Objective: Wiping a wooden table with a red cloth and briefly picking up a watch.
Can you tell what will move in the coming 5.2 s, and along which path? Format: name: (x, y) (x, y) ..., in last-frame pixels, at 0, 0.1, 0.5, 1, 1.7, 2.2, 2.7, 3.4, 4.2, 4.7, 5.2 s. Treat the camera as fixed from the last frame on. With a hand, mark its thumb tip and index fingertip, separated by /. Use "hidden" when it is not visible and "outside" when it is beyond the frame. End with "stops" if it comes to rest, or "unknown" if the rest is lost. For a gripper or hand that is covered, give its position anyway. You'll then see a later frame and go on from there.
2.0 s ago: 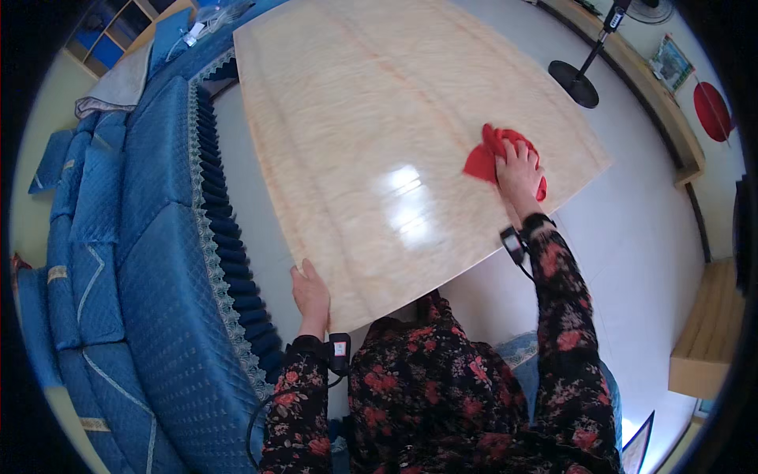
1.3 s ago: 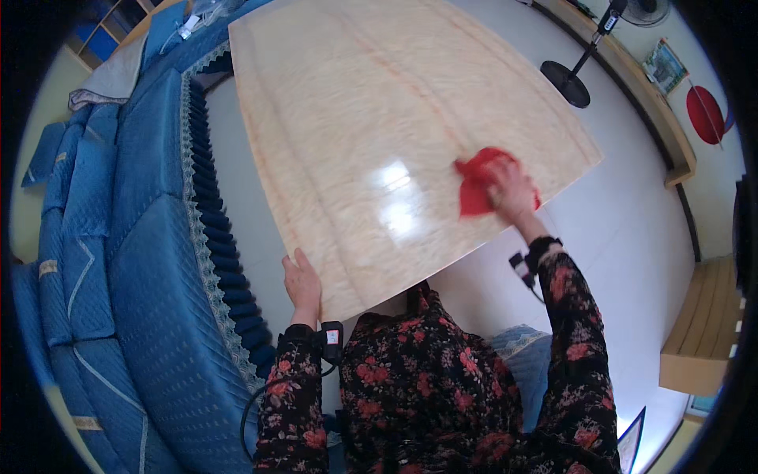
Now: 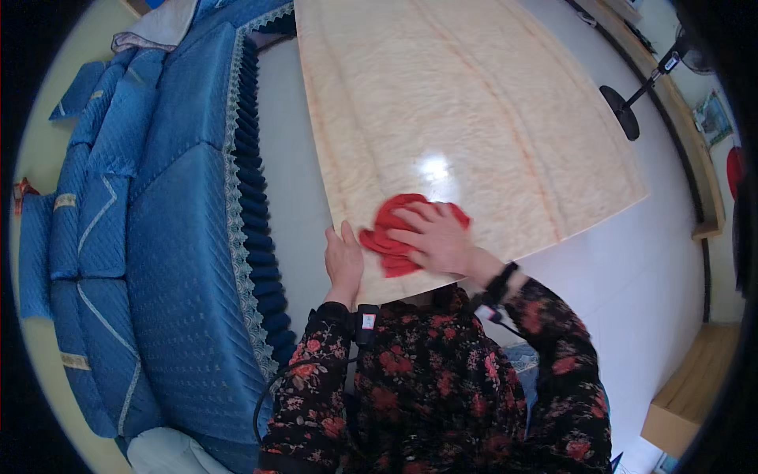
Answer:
red cloth: (410, 232) (460, 219) (402, 131) (508, 190) (362, 214) (515, 205) (382, 268) (462, 240) (525, 242) (423, 206) (359, 153)
left hand: (347, 222)/(337, 227) (348, 220)/(337, 224) (356, 222)/(342, 227) (373, 279)/(361, 267) (370, 297)/(360, 281) (369, 289)/(355, 270) (371, 291)/(354, 273) (373, 285)/(335, 271) (390, 285)/(351, 273) (402, 290)/(363, 278) (412, 292)/(371, 279)
right hand: (414, 244)/(397, 222) (460, 229)/(446, 205) (390, 141)/(391, 123) (491, 201)/(493, 176) (346, 240)/(339, 221) (506, 218)/(504, 198) (377, 286)/(367, 268) (462, 248)/(458, 231) (526, 230)/(521, 229) (414, 227)/(410, 195) (347, 177)/(345, 149)

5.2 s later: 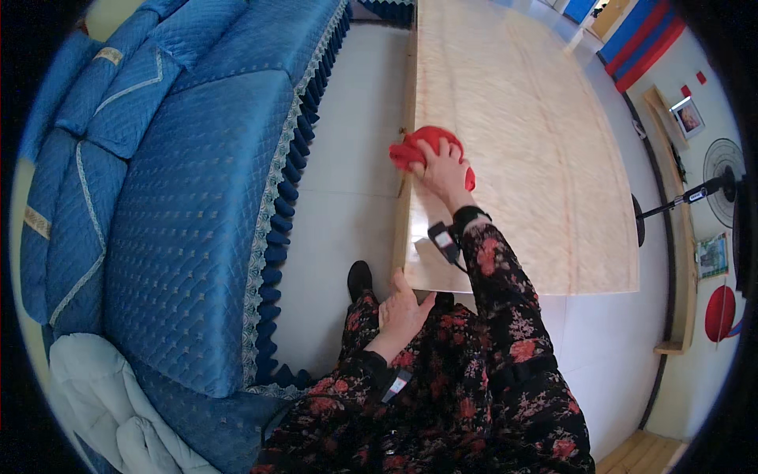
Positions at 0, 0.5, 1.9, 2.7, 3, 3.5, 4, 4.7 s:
red cloth: (431, 154) (412, 199) (428, 229) (450, 265) (575, 261) (508, 289) (557, 252) (570, 244)
left hand: (431, 293)/(398, 268) (428, 291)/(397, 267) (392, 282)/(386, 255) (386, 282)/(371, 245) (383, 282)/(366, 247) (382, 281)/(366, 245) (395, 286)/(373, 251) (394, 286)/(374, 253)
right hand: (412, 169)/(419, 146) (396, 212)/(396, 197) (419, 244)/(421, 227) (446, 277)/(446, 259) (562, 267)/(569, 258) (512, 280)/(520, 280) (534, 250)/(550, 240) (556, 250)/(564, 238)

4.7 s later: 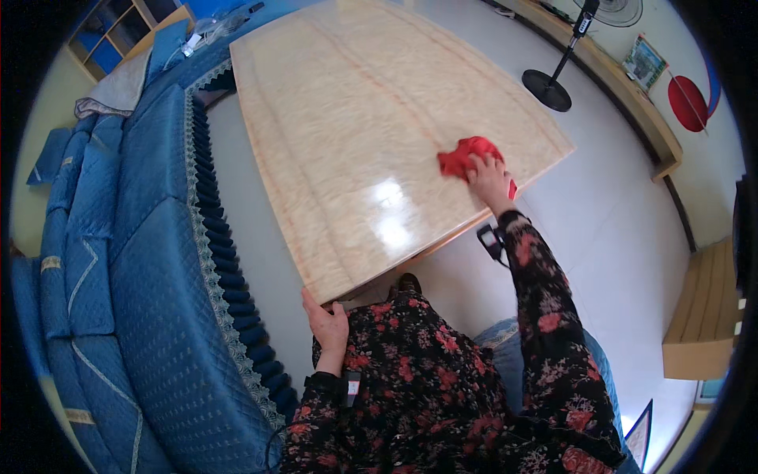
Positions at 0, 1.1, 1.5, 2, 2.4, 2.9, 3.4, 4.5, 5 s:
red cloth: (475, 161) (371, 236) (504, 160) (441, 222) (444, 243) (428, 195) (332, 258) (442, 172) (315, 237)
left hand: (335, 304)/(302, 289) (338, 302)/(303, 286) (346, 296)/(307, 285) (340, 302)/(306, 287) (344, 296)/(310, 280) (339, 299)/(308, 286) (348, 299)/(314, 284) stops
right hand: (464, 176)/(466, 160) (374, 241)/(364, 225) (487, 161)/(498, 155) (451, 239)/(437, 225) (442, 236)/(438, 236) (434, 231)/(429, 207) (348, 275)/(331, 261) (450, 196)/(445, 176) (332, 248)/(317, 235)

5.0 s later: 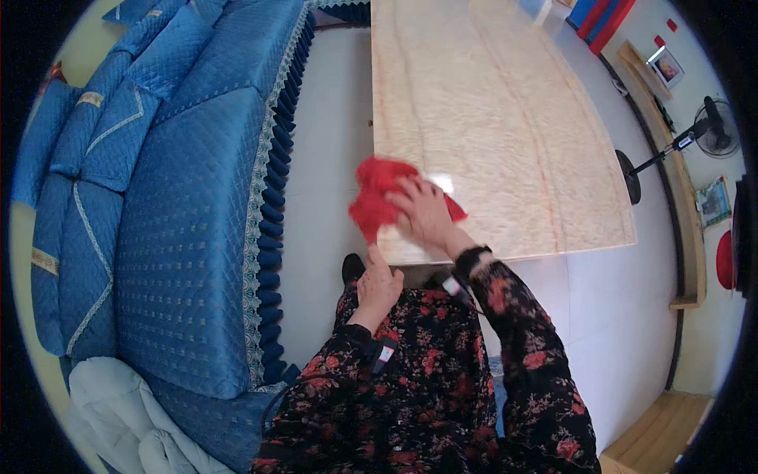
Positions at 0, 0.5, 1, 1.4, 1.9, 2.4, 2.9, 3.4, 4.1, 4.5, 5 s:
red cloth: (396, 197) (477, 151) (457, 232) (480, 167) (523, 207) (405, 250) (525, 216) (548, 201) (526, 190) (474, 214) (492, 127)
left hand: (397, 272)/(372, 244) (400, 271)/(373, 243) (396, 269)/(371, 243) (399, 268)/(374, 240) (375, 297)/(353, 272) (369, 291)/(349, 273) (372, 288)/(355, 270) (364, 293)/(349, 276) (368, 293)/(353, 277) (371, 291)/(357, 275) (378, 316)/(367, 296)
right hand: (407, 215)/(399, 195) (467, 165)/(474, 149) (463, 252)/(454, 231) (463, 184)/(470, 168) (518, 237)/(523, 217) (411, 266)/(400, 251) (512, 221)/(520, 210) (540, 213)/(548, 202) (517, 200)/(523, 189) (466, 240)/(472, 217) (492, 141)/(499, 127)

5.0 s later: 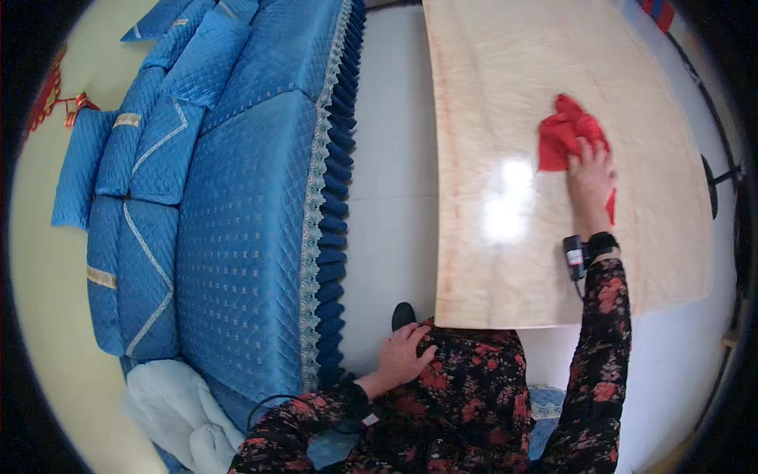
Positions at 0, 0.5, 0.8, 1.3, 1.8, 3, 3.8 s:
red cloth: (574, 140) (490, 180) (516, 145) (516, 164) (519, 115) (480, 100) (499, 134)
left hand: (433, 350)/(425, 327) (393, 360)/(390, 343) (334, 335)/(334, 330) (366, 191)/(367, 194) (351, 151)/(361, 145) (377, 107)/(398, 87) (473, 60)/(482, 51)
right hand: (574, 157)/(582, 139) (492, 197)/(501, 170) (510, 170)/(523, 146) (510, 187)/(526, 162) (501, 124)/(526, 114) (471, 110)/(488, 102) (487, 142)/(495, 144)

